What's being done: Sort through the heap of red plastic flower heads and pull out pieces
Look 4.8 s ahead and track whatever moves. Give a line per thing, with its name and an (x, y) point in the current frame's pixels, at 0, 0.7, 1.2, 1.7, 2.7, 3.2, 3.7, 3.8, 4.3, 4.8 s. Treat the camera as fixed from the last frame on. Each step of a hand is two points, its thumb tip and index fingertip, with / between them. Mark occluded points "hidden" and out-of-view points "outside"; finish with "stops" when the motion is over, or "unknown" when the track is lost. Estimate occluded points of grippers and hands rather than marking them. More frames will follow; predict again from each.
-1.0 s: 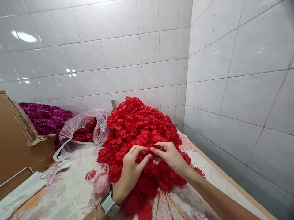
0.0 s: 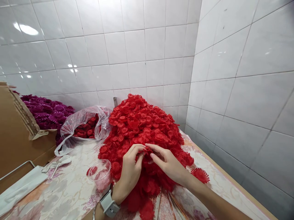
stack of red plastic flower heads: (148, 151) (155, 147) (161, 139) (150, 149) (147, 154) (146, 158) (149, 156) (150, 155) (150, 154) (143, 152)
left hand: (143, 153)/(147, 152) (144, 156)/(151, 155) (142, 151)/(149, 150) (148, 151)/(153, 143) (153, 151)/(149, 158) (151, 149)/(145, 167) (157, 157)/(156, 167) (156, 156)/(156, 166) (156, 152)/(156, 153) (146, 150)/(148, 145)
right hand: (150, 154)/(143, 144) (157, 145)/(151, 139) (163, 138)/(160, 131) (150, 153)/(153, 142) (152, 151)/(153, 145) (150, 156)/(150, 147) (155, 155)/(148, 151) (155, 153)/(151, 149) (158, 144)/(162, 141) (160, 142)/(161, 137)

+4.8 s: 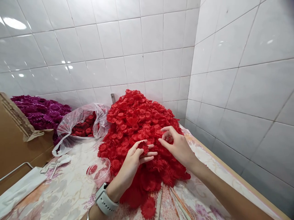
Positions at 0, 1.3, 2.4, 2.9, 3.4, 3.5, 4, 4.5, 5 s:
stack of red plastic flower heads: (143, 149) (150, 154) (144, 155) (150, 154) (146, 151) (144, 151) (144, 155) (146, 157) (149, 155)
left hand: (146, 147)/(148, 142) (156, 155)/(155, 165) (150, 148)/(142, 164) (159, 151)/(157, 163) (154, 150)/(154, 151) (150, 146)/(151, 147) (151, 148)/(145, 158) (140, 144)/(152, 166) (157, 151)/(152, 163)
right hand: (160, 139)/(161, 134) (154, 154)/(147, 151) (150, 156)/(148, 149) (158, 145)/(155, 140) (162, 133)/(163, 129) (156, 138)/(158, 132) (158, 146)/(154, 146) (148, 162)/(145, 150) (157, 147)/(153, 143)

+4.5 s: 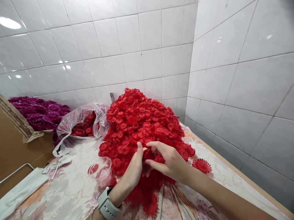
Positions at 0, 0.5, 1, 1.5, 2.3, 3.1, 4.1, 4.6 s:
stack of red plastic flower heads: (147, 155) (149, 153) (154, 150) (152, 152) (146, 156) (149, 153) stops
left hand: (141, 142)/(153, 164) (158, 149)/(153, 160) (158, 150)/(157, 160) (157, 151)/(156, 160) (141, 142)/(151, 165) (155, 152)/(158, 157) (155, 149)/(148, 158) (153, 146)/(148, 158)
right hand: (149, 159)/(146, 148) (157, 145)/(154, 140) (157, 144)/(159, 141) (159, 143)/(163, 144) (152, 156)/(148, 150) (158, 141)/(160, 136) (156, 155)/(150, 157) (158, 151)/(154, 152)

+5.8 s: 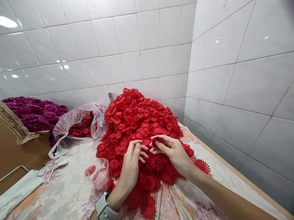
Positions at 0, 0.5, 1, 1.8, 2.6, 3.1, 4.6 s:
stack of red plastic flower heads: (157, 144) (154, 148) (156, 149) (155, 150) (155, 150) (157, 151) (150, 148)
left hand: (139, 143)/(143, 144) (151, 151)/(150, 148) (143, 146)/(145, 144) (145, 148)/(148, 146) (146, 149)/(149, 149) (147, 150)/(150, 150) (142, 151)/(141, 155)
right hand: (154, 141)/(152, 141) (150, 148)/(151, 152) (154, 150)/(147, 143) (153, 149)/(149, 144) (156, 154)/(153, 146) (155, 152)/(155, 145) (154, 144)/(158, 146)

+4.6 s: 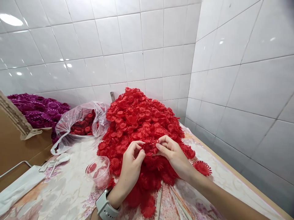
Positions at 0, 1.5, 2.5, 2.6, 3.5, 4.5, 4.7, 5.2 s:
stack of red plastic flower heads: (151, 148) (152, 149) (153, 149) (153, 149) (165, 151) (150, 148) (147, 148) (144, 151)
left hand: (143, 150)/(142, 155) (148, 150)/(151, 147) (148, 153)/(152, 153) (147, 152)/(151, 150) (143, 149)/(139, 153) (153, 152)/(155, 150) (146, 146)/(150, 147) (147, 145)/(147, 153)
right hand: (155, 143)/(159, 145) (152, 144)/(154, 149) (155, 149)/(157, 156) (155, 149)/(158, 157) (166, 149)/(165, 154) (152, 147)/(147, 153) (151, 151)/(146, 147) (155, 149)/(151, 148)

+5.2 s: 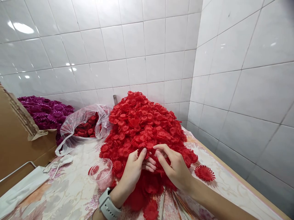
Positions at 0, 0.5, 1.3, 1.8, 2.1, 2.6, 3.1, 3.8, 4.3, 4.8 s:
stack of red plastic flower heads: (147, 153) (153, 157) (155, 158) (165, 142) (161, 147) (159, 151) (153, 152) (153, 155) (152, 152) (162, 147)
left hand: (150, 148)/(150, 156) (154, 161)/(156, 157) (157, 157)/(157, 171) (142, 144)/(139, 151) (137, 145)/(138, 145) (157, 157)/(154, 153) (149, 154)/(150, 154) (152, 155)/(153, 157) (150, 151)/(151, 154) (137, 144)/(139, 140)
right hand: (158, 152)/(153, 151) (153, 157)/(149, 155) (161, 145)/(162, 146) (167, 136)/(169, 138) (158, 146)/(155, 143) (155, 150)/(159, 156) (154, 153)/(151, 159) (154, 153)/(154, 164) (158, 152)/(149, 150) (159, 145)/(157, 145)

